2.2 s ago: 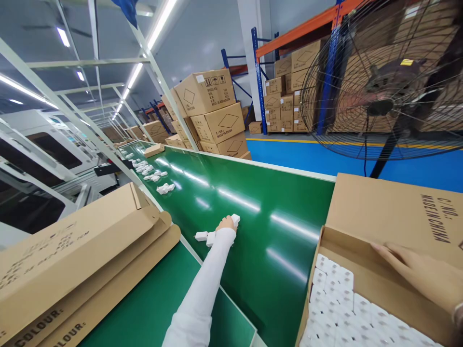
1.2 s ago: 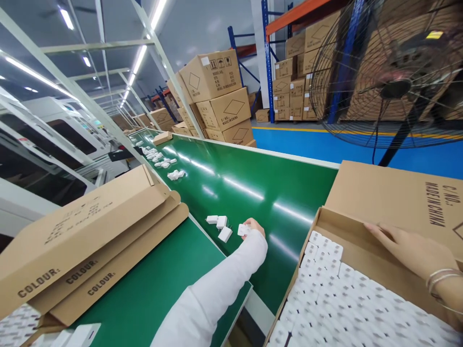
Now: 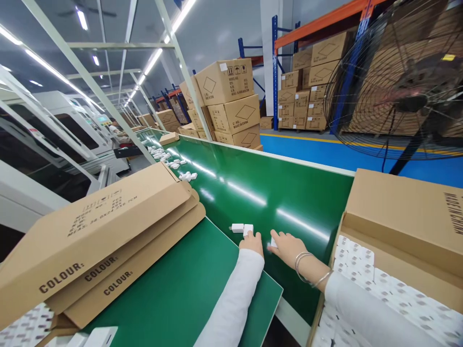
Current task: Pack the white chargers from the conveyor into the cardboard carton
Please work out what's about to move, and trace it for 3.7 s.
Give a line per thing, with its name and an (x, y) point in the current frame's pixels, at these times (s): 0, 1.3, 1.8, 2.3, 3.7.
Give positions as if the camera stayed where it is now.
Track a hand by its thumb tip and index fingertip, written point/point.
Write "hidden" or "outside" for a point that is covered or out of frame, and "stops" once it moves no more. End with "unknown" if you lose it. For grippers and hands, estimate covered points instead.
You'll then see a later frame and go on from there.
first bunch of white chargers: (273, 242) (423, 343) (422, 271) hidden hidden
second bunch of white chargers: (245, 229) (269, 230) (287, 243) (276, 243) (304, 280)
left hand: (259, 247)/(258, 239) (253, 228)/(244, 216) (270, 250)/(261, 232) (288, 250)/(284, 239) (252, 235)/(256, 236)
right hand: (268, 245)/(269, 238) (387, 282)/(375, 300) (401, 249)/(400, 256) (392, 245)/(383, 250) (321, 247)/(302, 253)

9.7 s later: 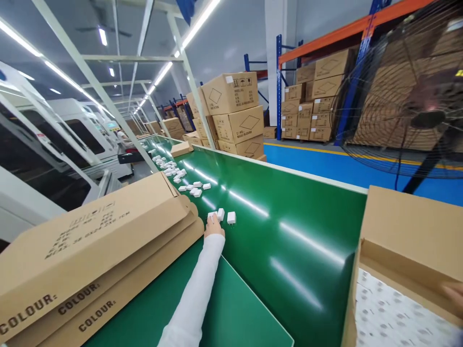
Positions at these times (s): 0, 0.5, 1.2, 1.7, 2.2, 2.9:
third bunch of white chargers: (219, 216) (220, 217) (224, 219) (229, 223) (271, 266) (275, 282)
left hand: (218, 230)/(214, 215) (220, 229)/(219, 221) (224, 226)/(224, 214) (221, 230)/(222, 222) (265, 280)/(267, 254) (256, 275)/(259, 268)

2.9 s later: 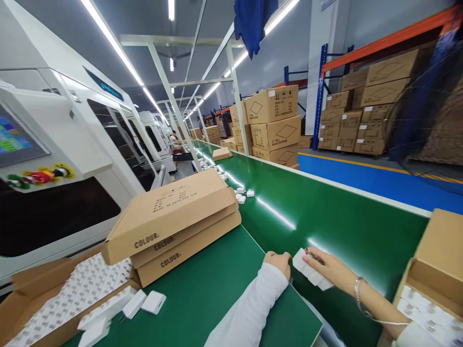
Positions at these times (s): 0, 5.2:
right hand: (305, 259)/(306, 262) outside/(447, 302)

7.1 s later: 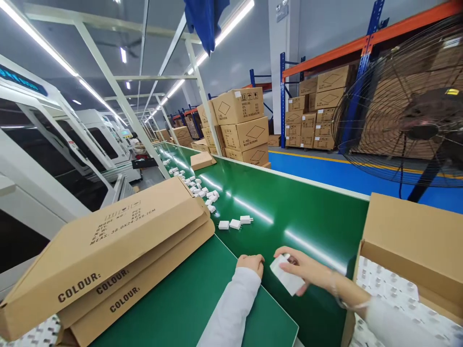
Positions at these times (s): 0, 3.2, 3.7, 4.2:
fifth bunch of white chargers: (235, 224) (235, 224) (235, 224) (275, 254)
left hand: (259, 262)/(264, 263) (260, 242)/(265, 239) (255, 260)/(256, 236) (267, 262)/(266, 249)

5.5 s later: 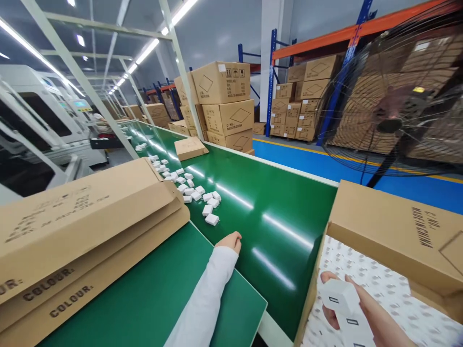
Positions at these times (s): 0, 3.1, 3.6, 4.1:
sixth bunch of white chargers: (211, 210) (224, 208) (228, 207) (259, 233)
left hand: (237, 240)/(241, 239) (221, 226)/(218, 216) (226, 216)/(227, 207) (248, 246)/(255, 231)
right hand: (341, 281)/(320, 290) (232, 207)/(234, 208) (234, 223)/(234, 216) (255, 238)/(256, 232)

